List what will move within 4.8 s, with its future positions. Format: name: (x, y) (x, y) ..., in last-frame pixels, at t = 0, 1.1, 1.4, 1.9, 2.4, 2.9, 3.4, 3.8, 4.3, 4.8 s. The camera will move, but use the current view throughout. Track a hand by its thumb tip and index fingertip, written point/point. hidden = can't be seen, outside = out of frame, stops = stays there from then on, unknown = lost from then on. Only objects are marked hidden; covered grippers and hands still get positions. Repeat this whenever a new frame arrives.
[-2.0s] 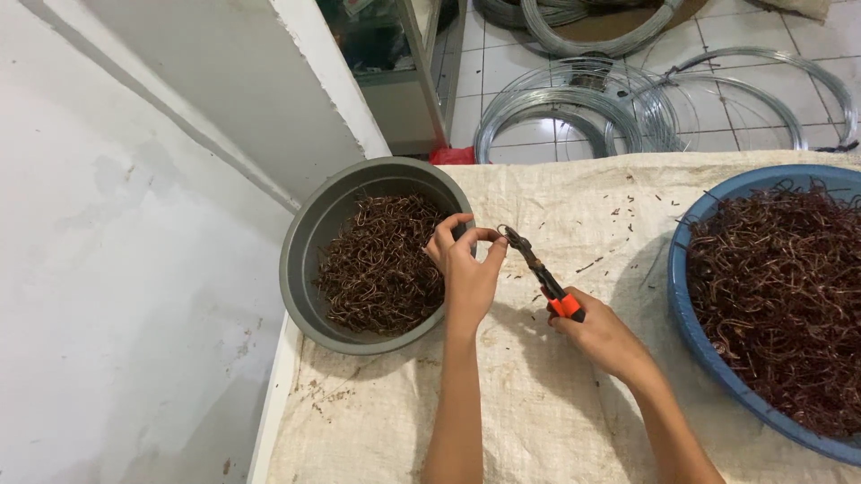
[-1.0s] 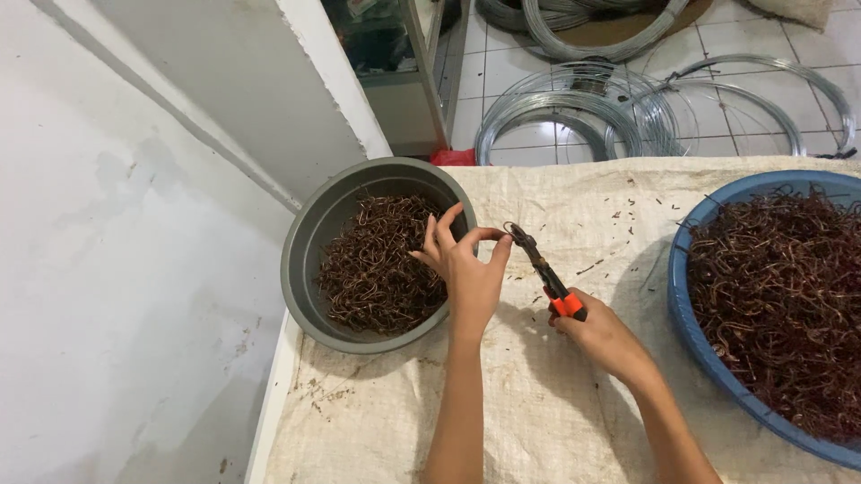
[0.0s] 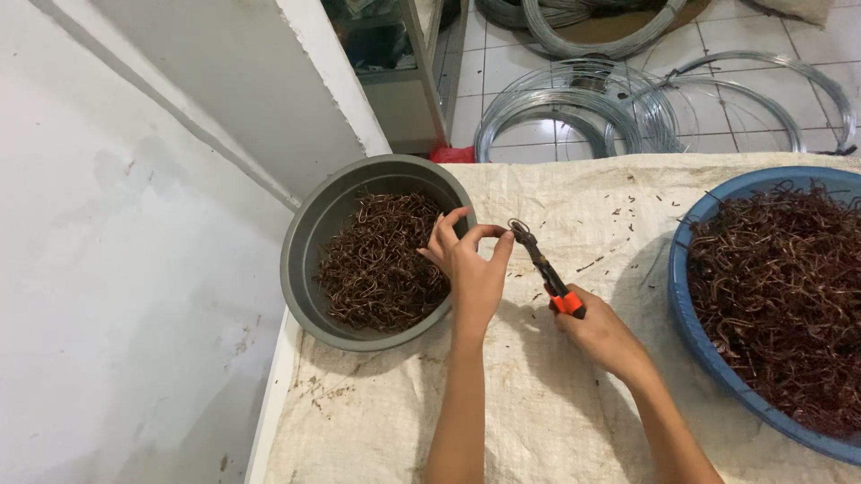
black and orange wire cutters: (550, 276) (570, 285) (579, 300) (581, 298) (568, 283) (586, 298) (561, 284) stops
small bent copper wire piece: (515, 226) (535, 231) (545, 240) (539, 257) (528, 240) (772, 250) hidden hidden hidden hidden
left hand: (513, 237)/(507, 240) (538, 232)/(528, 237) (544, 231)/(532, 239) (541, 252)/(531, 254) (538, 258)/(528, 255) (751, 259)/(757, 239) (474, 245)/(467, 218) (416, 290)/(400, 275) (390, 271)/(380, 271) (377, 255)/(371, 255)
right hand: (557, 322)/(554, 313) (572, 329)/(580, 332) (577, 344)/(581, 349) (580, 340)/(588, 348) (545, 315)/(590, 275) (576, 330)/(590, 290) (545, 311)/(522, 296) (422, 267)/(419, 267) (411, 267)/(409, 241) (411, 243)/(410, 235)

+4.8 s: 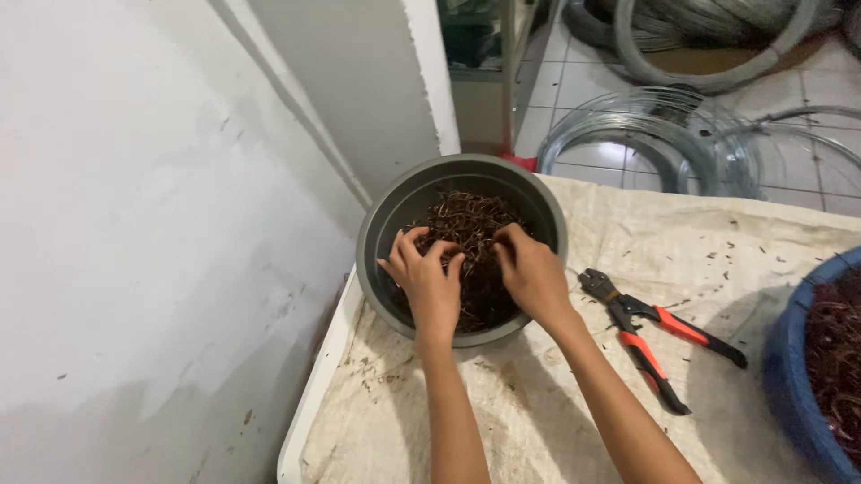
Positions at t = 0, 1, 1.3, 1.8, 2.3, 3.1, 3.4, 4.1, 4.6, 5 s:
looped copper wire piece: hidden (488, 248) (487, 250) (563, 264) (668, 293) (666, 294) (673, 293) (661, 277) (656, 285) (638, 276)
left hand: (463, 252)/(456, 251) (477, 247)/(476, 245) (480, 250)/(475, 250) (559, 266)/(550, 264) (658, 308)/(656, 288) (671, 300)/(663, 296) (669, 296)/(663, 292) (662, 299)/(651, 293) (661, 306)/(652, 297) (640, 291)/(628, 287)
right hand: (498, 247)/(497, 239) (497, 250)/(493, 245) (494, 255)/(488, 238) (573, 274)/(570, 268) (675, 295)/(675, 289) (667, 304)/(670, 295) (675, 293)/(662, 288) (673, 298)/(666, 288) (668, 304)/(668, 299) (638, 318)/(666, 291)

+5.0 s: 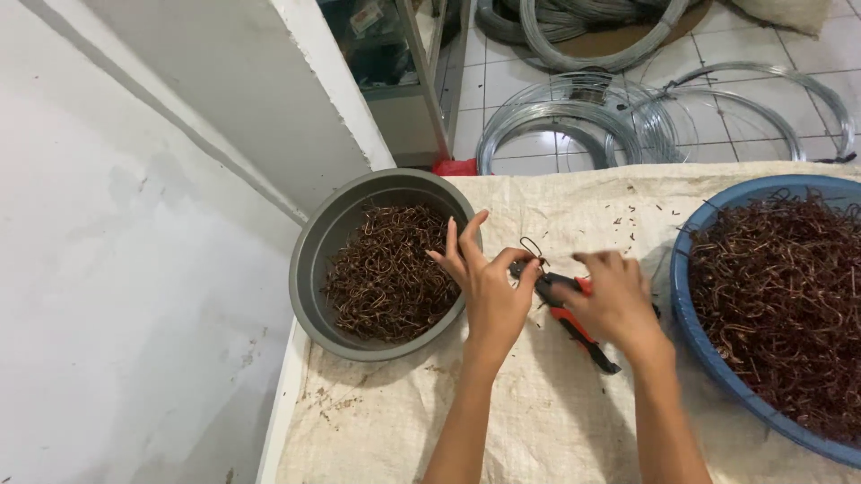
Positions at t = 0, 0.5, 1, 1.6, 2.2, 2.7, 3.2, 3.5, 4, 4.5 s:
black and orange wire cutters: (564, 293) (563, 294) (566, 288) (557, 312) (556, 310) (560, 318) (561, 318) (565, 312) (576, 305) (585, 307)
looped copper wire piece: (534, 251) (536, 259) (522, 252) (517, 248) stops
left hand: (539, 265)/(528, 263) (538, 269)/(531, 267) (527, 265)/(520, 263) (521, 258)/(513, 257) (516, 258)/(508, 257) stops
right hand: (552, 289)/(575, 260) (571, 354)/(599, 279) (592, 297)/(601, 287) (584, 345)/(585, 333) (575, 334)/(581, 325) (585, 343)/(582, 323) (572, 344)/(572, 325) (576, 349)/(575, 324) (582, 338)/(582, 320) (588, 334)/(586, 323)

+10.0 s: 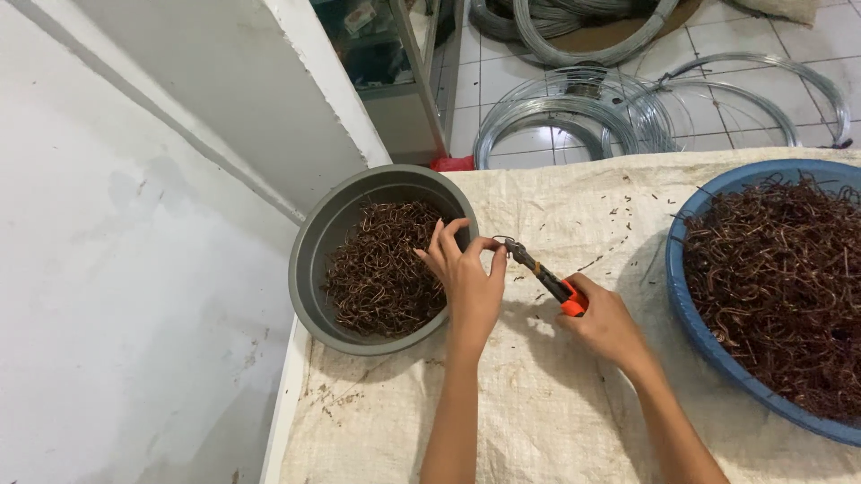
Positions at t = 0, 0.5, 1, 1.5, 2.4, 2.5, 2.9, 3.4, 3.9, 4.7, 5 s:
black and orange wire cutters: (554, 285) (554, 284) (557, 286) (563, 284) (569, 283) (569, 283) (578, 281) stops
looped copper wire piece: (504, 241) (504, 243) (506, 242) (513, 237) (514, 246) (513, 246) (522, 246) (522, 248) (526, 248) (517, 247) (517, 247)
left hand: (505, 251)/(499, 253) (503, 252)/(499, 255) (505, 252)/(501, 254) (513, 247)/(508, 251) (516, 253)/(511, 257) (516, 253)/(511, 257) (524, 257)/(518, 259) (520, 257)/(517, 259) (524, 257)/(519, 259) (517, 248)/(512, 248) (524, 248)/(516, 246)
right hand: (555, 321)/(559, 293) (558, 319)/(560, 294) (557, 320)/(559, 293) (562, 321)/(563, 293) (574, 314)/(567, 288) (576, 314)/(566, 290) (585, 312)/(575, 286) (568, 311)/(575, 275) (580, 321)/(576, 303) (580, 313)/(572, 298) (583, 314)/(578, 301)

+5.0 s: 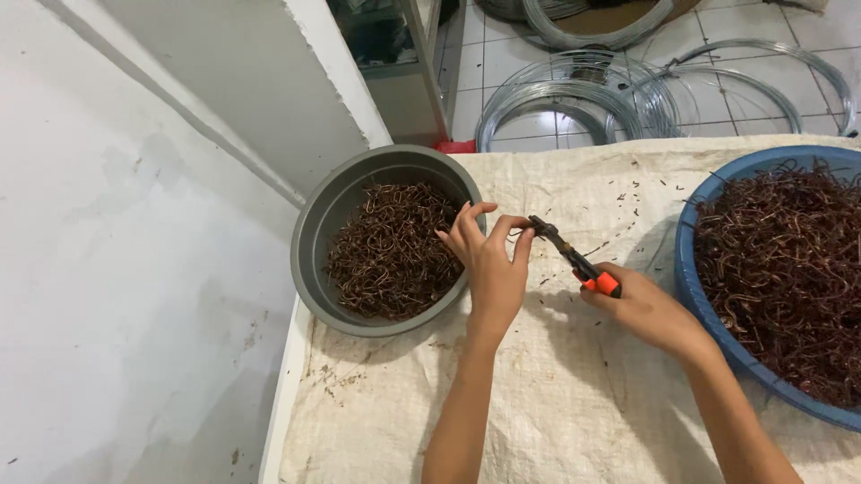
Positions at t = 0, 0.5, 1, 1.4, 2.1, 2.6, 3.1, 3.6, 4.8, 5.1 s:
left hand: (533, 232)/(524, 230) (528, 232)/(525, 238) (528, 231)/(523, 237) (526, 234)/(520, 240) (513, 227)/(511, 235) (519, 231)/(514, 239) (520, 231)/(517, 241) (515, 234)/(510, 242) (523, 228)/(518, 238) (524, 229)/(516, 239)
right hand: (590, 300)/(584, 287) (587, 298)/(582, 285) (587, 298)/(577, 281) (579, 300)/(572, 275) (574, 297)/(565, 257) (574, 296)/(569, 260) (572, 292)/(562, 258) (573, 301)/(570, 284) (586, 298)/(577, 283) (583, 300)/(574, 285)

